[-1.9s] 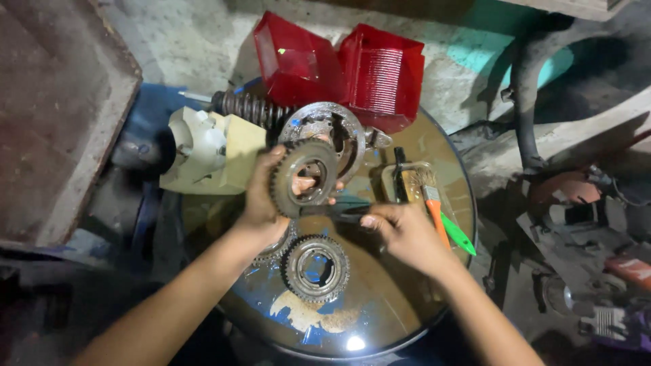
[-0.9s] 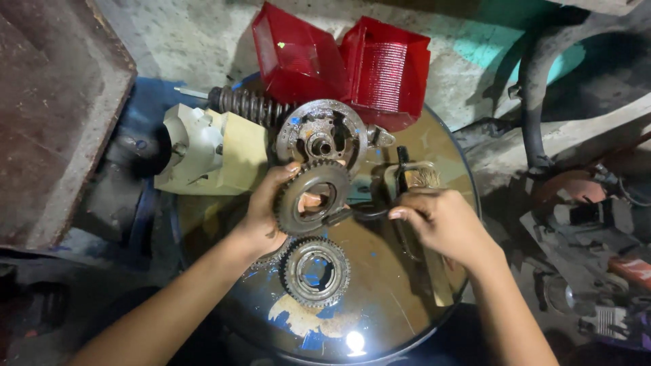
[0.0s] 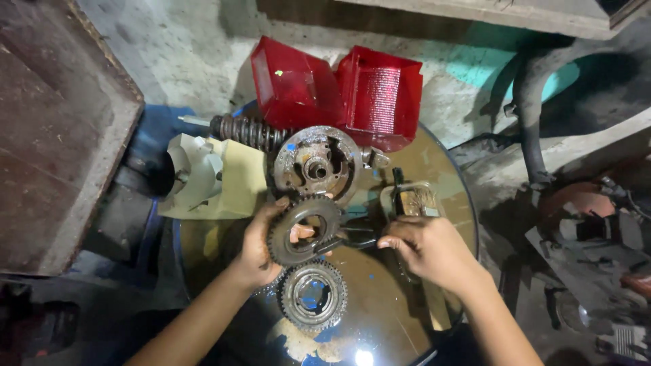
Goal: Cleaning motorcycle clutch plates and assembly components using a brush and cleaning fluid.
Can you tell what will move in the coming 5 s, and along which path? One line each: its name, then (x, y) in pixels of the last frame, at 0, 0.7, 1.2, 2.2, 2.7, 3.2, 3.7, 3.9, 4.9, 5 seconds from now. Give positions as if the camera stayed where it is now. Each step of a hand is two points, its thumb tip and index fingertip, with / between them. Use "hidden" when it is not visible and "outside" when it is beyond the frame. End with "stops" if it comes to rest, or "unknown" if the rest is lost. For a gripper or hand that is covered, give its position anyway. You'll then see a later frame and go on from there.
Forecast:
dark steel ring gear: (304, 231) (312, 235) (316, 243) (318, 247) (323, 251) (323, 246) (326, 239) (326, 241) (290, 215) (290, 215)
black-handled scrub brush: (364, 242) (360, 233) (356, 243) (358, 245) (367, 245) (347, 258) (353, 264) (351, 265) (344, 247) (346, 247)
left hand: (297, 190)/(325, 211) (298, 208)/(340, 204) (303, 217)/(341, 215) (315, 226)/(344, 226) (324, 225)/(353, 229) (323, 220)/(341, 228) (338, 231)/(353, 229) (338, 232)/(354, 230) (256, 192)/(309, 178) (252, 189)/(310, 175)
right hand: (378, 244)/(385, 243) (377, 230)/(386, 236) (374, 237)/(379, 248) (378, 243)/(375, 248) (389, 246)/(390, 245) (369, 265)/(368, 258) (369, 276)/(376, 260) (366, 276)/(374, 262) (360, 257)/(366, 271) (361, 252)/(364, 269)

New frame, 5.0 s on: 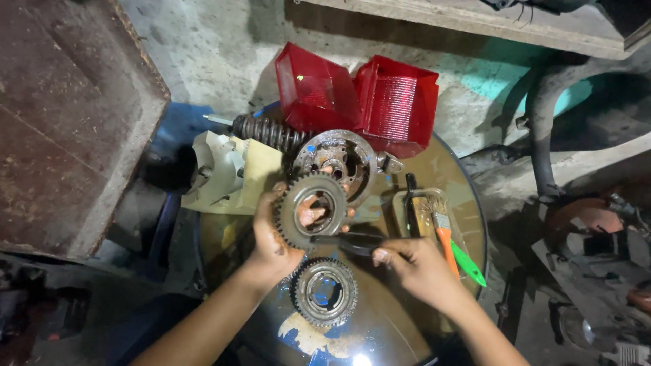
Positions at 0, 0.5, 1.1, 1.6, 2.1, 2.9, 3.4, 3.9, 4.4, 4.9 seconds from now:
dark steel ring gear: (312, 211) (323, 221) (311, 216) (306, 213) (305, 214) (313, 221) (324, 234) (336, 244) stops
black-handled scrub brush: (360, 246) (357, 259) (373, 240) (356, 253) (368, 241) (367, 250) (396, 231) (377, 244) (385, 242) (386, 242)
left hand: (279, 185)/(332, 175) (295, 196)/(346, 187) (280, 188)/(336, 180) (272, 188)/(325, 171) (272, 188)/(318, 178) (285, 195)/(339, 187) (305, 205)/(353, 202) (326, 217)/(366, 214) stops
right hand: (374, 252)/(377, 268) (370, 259)/(369, 267) (388, 242)/(392, 257) (371, 260)/(383, 279) (380, 249)/(391, 271) (384, 255)/(385, 260) (416, 237)/(417, 238) (395, 253)/(397, 253) (403, 246)/(406, 259) (403, 246)/(402, 254)

